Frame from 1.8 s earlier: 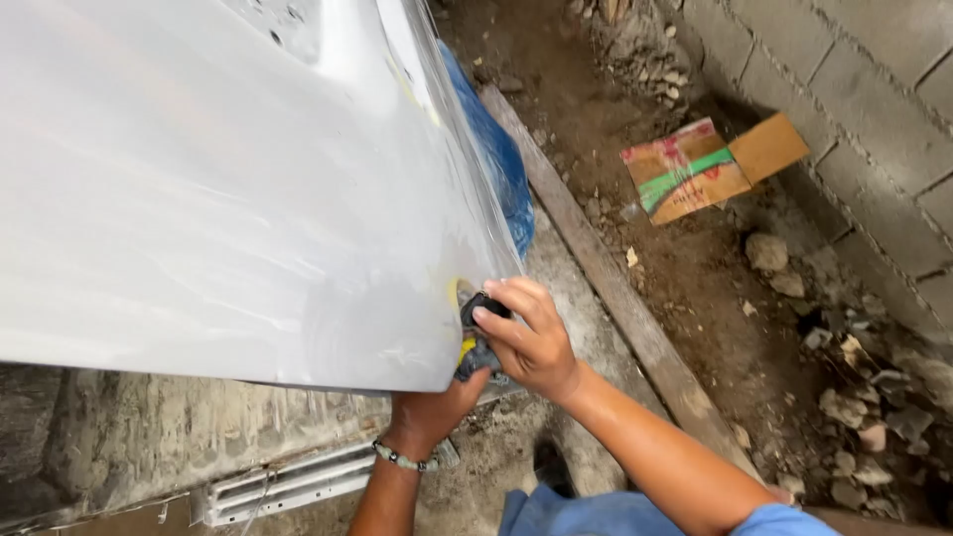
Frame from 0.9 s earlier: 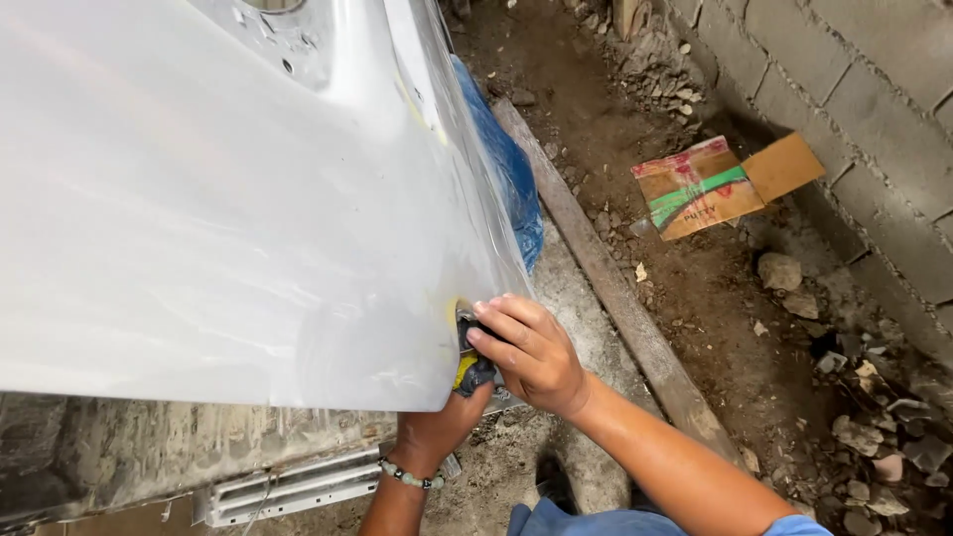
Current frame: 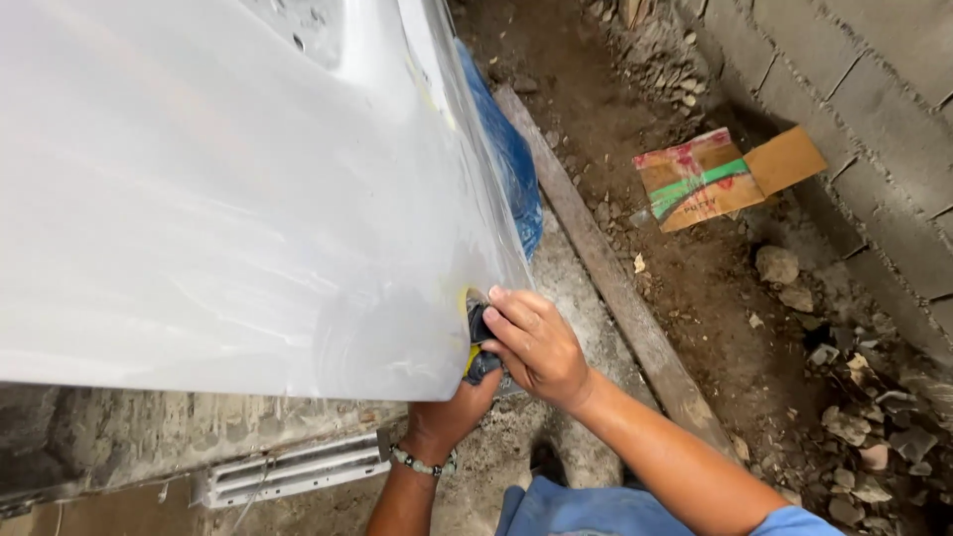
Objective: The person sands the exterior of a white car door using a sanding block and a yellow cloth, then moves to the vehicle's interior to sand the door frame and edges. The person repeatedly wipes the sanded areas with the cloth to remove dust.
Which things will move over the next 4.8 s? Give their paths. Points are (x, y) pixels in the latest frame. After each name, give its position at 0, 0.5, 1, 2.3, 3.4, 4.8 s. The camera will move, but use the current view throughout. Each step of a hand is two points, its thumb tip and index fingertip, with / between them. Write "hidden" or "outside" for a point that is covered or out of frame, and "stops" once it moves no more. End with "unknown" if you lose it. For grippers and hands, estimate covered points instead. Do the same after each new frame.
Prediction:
black sanding block with tan-backed sandpaper: (482, 320) (482, 314) (490, 313) (496, 328) (499, 319) (510, 333)
left hand: (499, 364)/(486, 337) (492, 364)/(480, 344) (503, 397)/(477, 350) (500, 367)/(475, 324) (493, 366)/(481, 328) (493, 393)/(475, 348)
right hand: (485, 341)/(488, 310) (482, 334)/(477, 305) (487, 324)/(474, 307) (487, 340)/(473, 324) (481, 339)/(475, 315) (503, 352)/(500, 331)

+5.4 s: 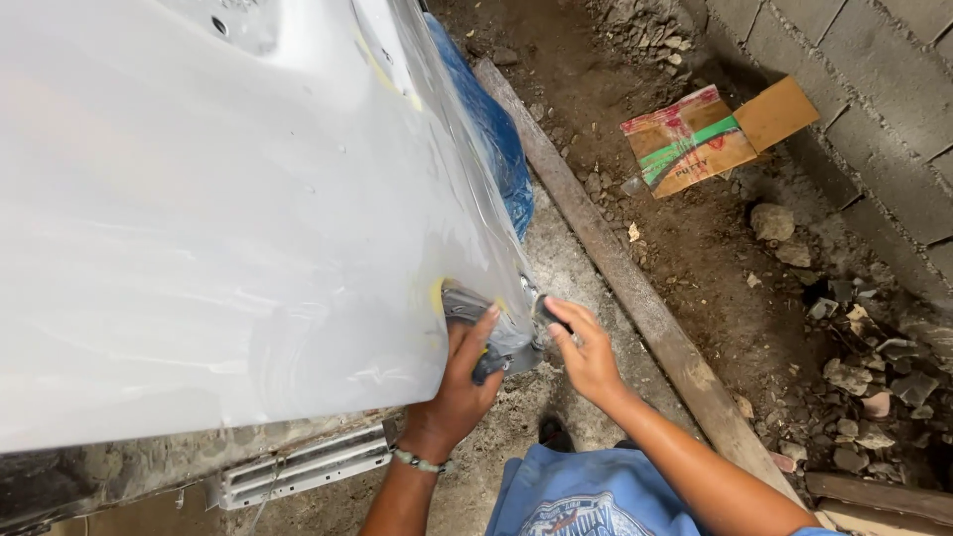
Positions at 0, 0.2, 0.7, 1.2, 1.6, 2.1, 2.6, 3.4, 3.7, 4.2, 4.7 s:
yellow and grey cloth: (488, 365) (483, 376) (475, 395) (469, 411) (489, 394) (520, 384) (558, 372) hidden hidden hidden hidden
black sanding block with tan-backed sandpaper: (549, 313) (567, 325) (564, 348) (575, 360) (576, 364) (548, 349) (524, 280) (526, 288) (524, 280) (530, 316) (524, 266)
left hand: (497, 370)/(495, 304) (495, 374)/(512, 305) (487, 370)/(508, 299) (513, 372)/(530, 327) (528, 367)/(535, 324) (529, 389)/(531, 333) (568, 387)/(541, 314) (561, 307)/(560, 290) (556, 310)/(553, 297) (567, 321)/(567, 307) (583, 325)/(575, 288)
right hand: (551, 328)/(547, 302) (565, 329)/(562, 308) (564, 343)/(557, 327) (580, 349)/(569, 342) (579, 353)/(568, 345) (553, 342)/(546, 332) (518, 282)/(520, 271) (517, 293)/(519, 288) (517, 282)/(519, 279) (527, 314)/(530, 304) (517, 271)/(518, 265)

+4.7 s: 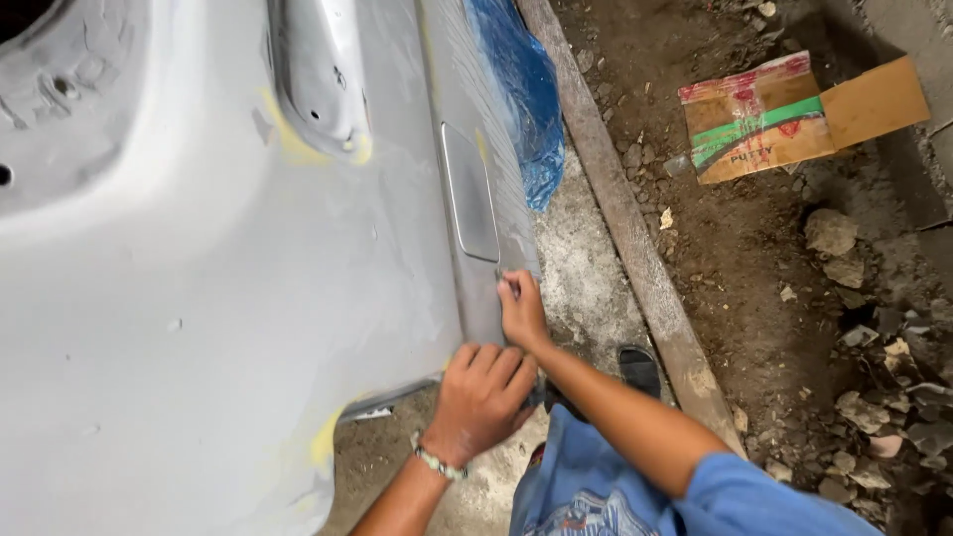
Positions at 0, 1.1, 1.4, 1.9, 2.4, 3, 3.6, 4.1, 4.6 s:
yellow and grey cloth: hidden (530, 400) (530, 391) (527, 428) (539, 389) (544, 407) (532, 400) (469, 450) (459, 438)
black sanding block with tan-backed sandpaper: (508, 284) (485, 276) (482, 259) (474, 316) (467, 258) (473, 288) (461, 228) (455, 339) (439, 278)
left hand: (532, 400)/(528, 363) (546, 427)/(525, 374) (544, 424)/(527, 373) (536, 428)/(522, 391) (548, 419)/(529, 372) (549, 416)/(534, 379) (554, 429)/(530, 387) (481, 440)/(462, 416) (474, 427)/(451, 407)
right hand: (499, 290)/(502, 282) (482, 290)/(481, 270) (478, 281)/(474, 261) (470, 328)/(468, 304) (454, 255)/(456, 239) (464, 294)/(463, 273) (454, 231)/(457, 215) (452, 353)/(451, 328) (436, 292)/(433, 268)

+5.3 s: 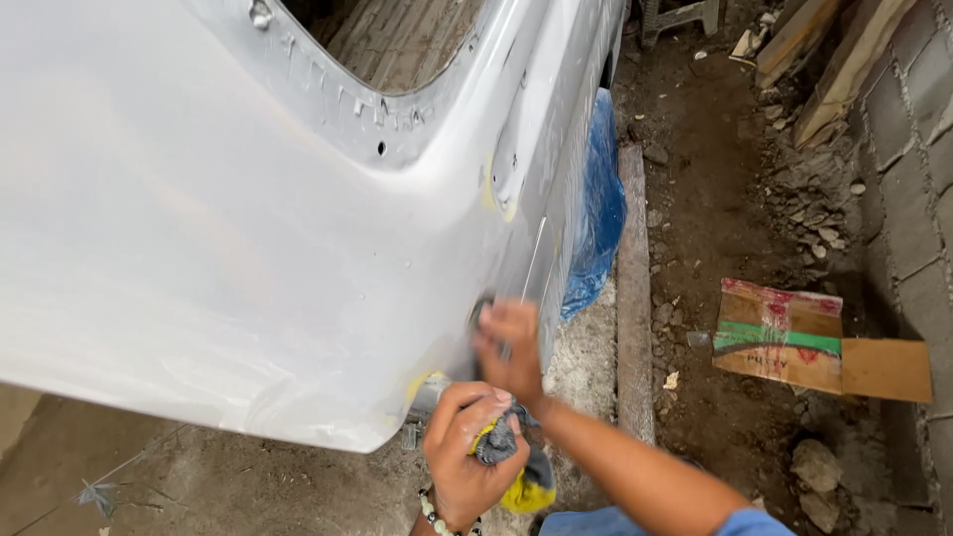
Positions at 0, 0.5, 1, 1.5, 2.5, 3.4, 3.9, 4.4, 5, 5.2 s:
yellow and grey cloth: (509, 453) (447, 427) (432, 363) (448, 394) (588, 294) (807, 330) (793, 177) (783, 56) outside outside
black sanding block with tan-backed sandpaper: (485, 322) (513, 238) (469, 308) (510, 226) (658, 352) (803, 331) (787, 225) (714, 106) outside outside
left hand: (515, 421)/(499, 398) (471, 411)/(467, 388) (496, 382)/(457, 345) (462, 399)/(457, 379) (589, 324)/(601, 281) (816, 315)/(797, 309) (794, 165)/(796, 160) (779, 29)/(774, 54) outside outside
right hand: (481, 334)/(485, 320) (496, 262)/(501, 241) (480, 316)/(483, 291) (505, 245)/(508, 223) (664, 334)/(652, 330) (808, 314)/(785, 320) (766, 204)/(748, 211) (733, 101)/(718, 114) outside outside

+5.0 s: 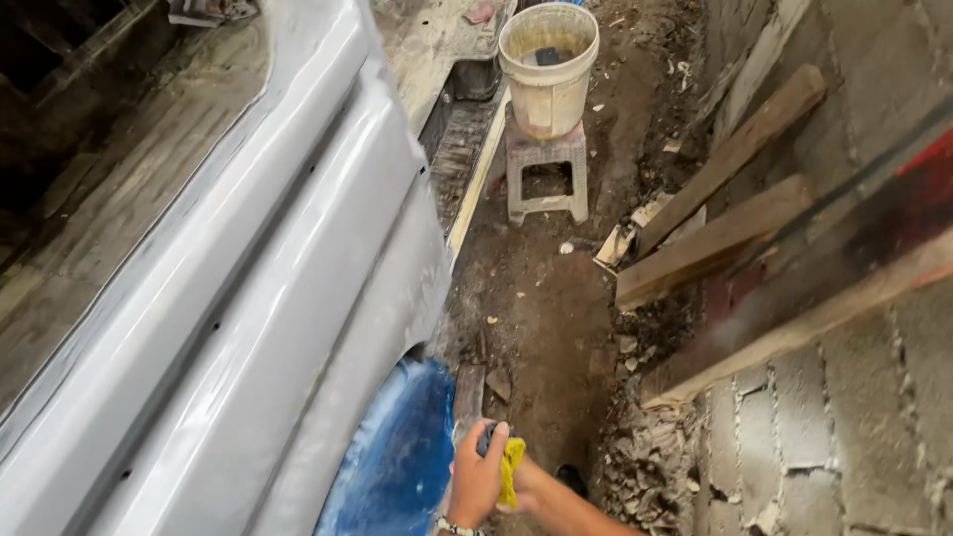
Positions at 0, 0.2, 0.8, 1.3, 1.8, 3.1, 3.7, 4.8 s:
yellow and grey cloth: (503, 456) (516, 350) (483, 181) (507, 78) (528, 4) outside (507, 1) (524, 51)
black sanding block with tan-backed sandpaper: (463, 433) (486, 336) (475, 168) (515, 76) (534, 2) outside outside (534, 54)
left hand: (502, 424)/(501, 431) (521, 331)/(516, 331) (485, 172)/(480, 177) (508, 58)/(506, 70) outside outside outside (529, 49)/(521, 51)
right hand: (482, 429)/(467, 444) (497, 344)/(487, 351) (486, 172)/(482, 176) (518, 68)/(516, 74) (540, 7)/(536, 13) outside outside (535, 62)/(545, 57)

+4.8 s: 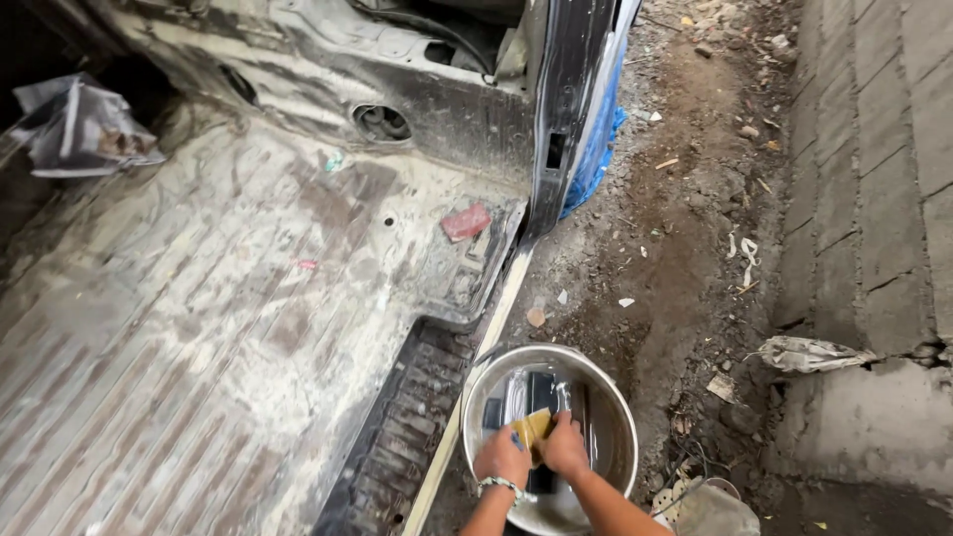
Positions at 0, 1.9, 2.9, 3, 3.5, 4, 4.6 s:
yellow and grey cloth: (515, 442) (526, 425) (530, 480) (524, 478) (522, 503) (542, 480) (572, 444)
black sanding block with tan-backed sandpaper: (533, 432) (535, 416) (540, 429) (534, 432) (537, 463) (561, 440) (560, 381)
left hand: (523, 447)/(510, 433) (542, 458)/(533, 453) (528, 444)/(519, 429) (517, 447)/(512, 425) (510, 437)/(530, 429) (548, 427)/(549, 412) (539, 406)/(537, 420)
right hand: (534, 439)/(556, 414) (533, 417)/(537, 404) (552, 412)/(549, 410) (551, 418)/(550, 412) (540, 443)/(553, 433) (567, 418)/(574, 411) (569, 368)/(569, 364)

